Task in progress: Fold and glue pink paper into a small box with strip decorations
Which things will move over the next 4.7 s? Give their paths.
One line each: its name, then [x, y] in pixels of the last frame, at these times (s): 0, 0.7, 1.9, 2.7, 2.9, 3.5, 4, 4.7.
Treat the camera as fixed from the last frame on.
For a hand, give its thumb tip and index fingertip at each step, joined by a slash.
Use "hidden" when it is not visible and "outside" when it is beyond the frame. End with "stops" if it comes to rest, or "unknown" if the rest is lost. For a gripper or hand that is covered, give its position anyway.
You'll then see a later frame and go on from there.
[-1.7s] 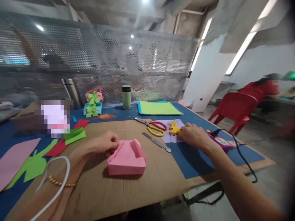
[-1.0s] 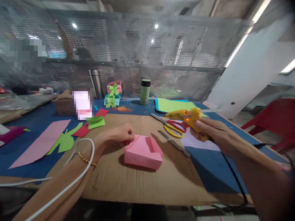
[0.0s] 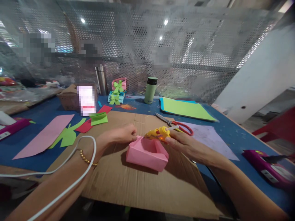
yellow hot glue gun: [161, 133] [161, 134] [161, 134] [175, 126] [177, 126] [176, 128] [168, 133] [165, 134]
left hand: [137, 139]/[130, 141] [137, 139]/[130, 140] [137, 139]/[130, 139] [139, 139]/[136, 137] [140, 140]/[137, 142] [144, 138]/[138, 141] stops
right hand: [164, 139]/[161, 140] [165, 138]/[160, 139] [165, 138]/[161, 140] [179, 131]/[169, 131] [180, 130]/[169, 131] [179, 133]/[170, 136] [172, 138]/[166, 142] [169, 139]/[161, 139]

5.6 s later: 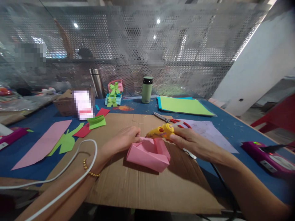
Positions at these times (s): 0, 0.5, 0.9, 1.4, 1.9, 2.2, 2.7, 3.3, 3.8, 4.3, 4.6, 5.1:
pink paper box: [148, 155] [149, 153] [148, 152] [148, 153] [147, 154] [149, 156] [147, 156] [147, 158] [145, 165] [146, 151] [150, 151] [142, 156]
yellow hot glue gun: [164, 131] [206, 122] [217, 130] [214, 139] stops
left hand: [142, 139]/[137, 141] [141, 139]/[136, 141] [140, 140]/[136, 140] [142, 140]/[136, 140] [138, 142]/[135, 143] [138, 144]/[135, 143] [135, 144]/[135, 144] [134, 145]/[133, 145] [156, 174]/[151, 168] [156, 170]/[142, 174] [153, 171]/[141, 171] [126, 142]/[125, 146]
right hand: [169, 136]/[164, 140] [206, 129]/[213, 140] [218, 137]/[220, 140] [175, 140]/[172, 143] [155, 144]/[158, 145] [158, 142]/[160, 143] [176, 162]/[163, 154] [171, 167]/[159, 171] [166, 165]/[157, 170] [164, 158]/[154, 153] [154, 142]/[151, 138] [146, 142]/[143, 136]

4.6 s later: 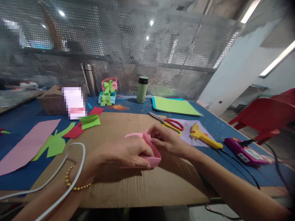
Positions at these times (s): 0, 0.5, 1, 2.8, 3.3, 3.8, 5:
pink paper box: [148, 150] [140, 154] [140, 153] [139, 155] [139, 154] stops
left hand: [153, 168]/[142, 170] [125, 142]/[123, 146] [125, 144]/[122, 147] [129, 147]/[126, 155] [131, 146]/[136, 150] [136, 147]/[136, 152] [132, 143]/[130, 135]
right hand: [151, 141]/[149, 137] [143, 141]/[140, 136] [143, 147]/[141, 145] [141, 149]/[139, 147] [142, 149]/[139, 148] [147, 138]/[142, 140] [142, 143]/[143, 140]

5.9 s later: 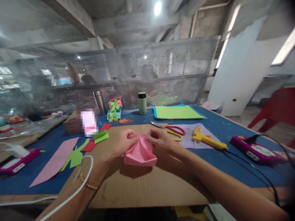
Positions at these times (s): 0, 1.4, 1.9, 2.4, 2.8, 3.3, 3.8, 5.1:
pink paper box: [140, 151] [144, 142] [145, 143] [144, 143] [144, 143] [144, 143] [145, 143] [144, 145]
left hand: [139, 139]/[136, 140] [139, 132]/[141, 130] [138, 133]/[140, 131] [135, 134]/[139, 131] [135, 133]/[137, 129] [134, 132]/[136, 130] [134, 133]/[137, 132] [139, 133]/[141, 131]
right hand: [145, 138]/[150, 139] [148, 131]/[152, 135] [148, 132]/[151, 137] [151, 134]/[149, 136] [151, 134]/[146, 129] [150, 135]/[145, 131] [151, 134]/[147, 132] [149, 132]/[146, 130]

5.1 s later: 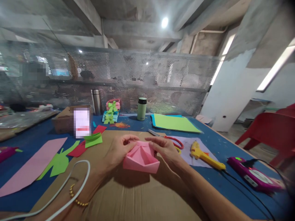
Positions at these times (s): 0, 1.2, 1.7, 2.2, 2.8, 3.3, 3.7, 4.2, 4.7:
pink paper box: [141, 157] [147, 167] [144, 166] [142, 165] [147, 172] [141, 167] [141, 168] [146, 162] [145, 162]
left hand: [137, 143]/[139, 140] [141, 150]/[143, 150] [142, 151]/[142, 153] [139, 151]/[139, 153] [141, 155]/[140, 160] [139, 150]/[137, 156] [140, 152]/[137, 157] [139, 143]/[137, 150] [137, 144]/[134, 151]
right hand: [149, 144]/[145, 140] [143, 148]/[145, 154] [144, 150]/[146, 156] [145, 150]/[150, 160] [145, 151]/[147, 158] [146, 145]/[151, 157] [145, 149]/[153, 158] [145, 147]/[150, 154] [146, 147]/[151, 153]

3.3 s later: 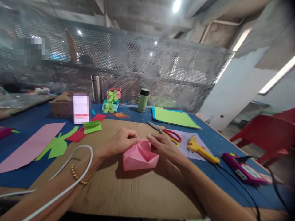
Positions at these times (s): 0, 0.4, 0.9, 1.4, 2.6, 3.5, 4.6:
pink paper box: [140, 156] [140, 157] [146, 151] [145, 151] [147, 157] [143, 151] [148, 152]
left hand: [140, 140]/[137, 145] [140, 142]/[137, 146] [140, 133]/[137, 139] [138, 134]/[134, 140] [144, 141]/[140, 147] [142, 138]/[139, 143] [142, 137]/[139, 143]

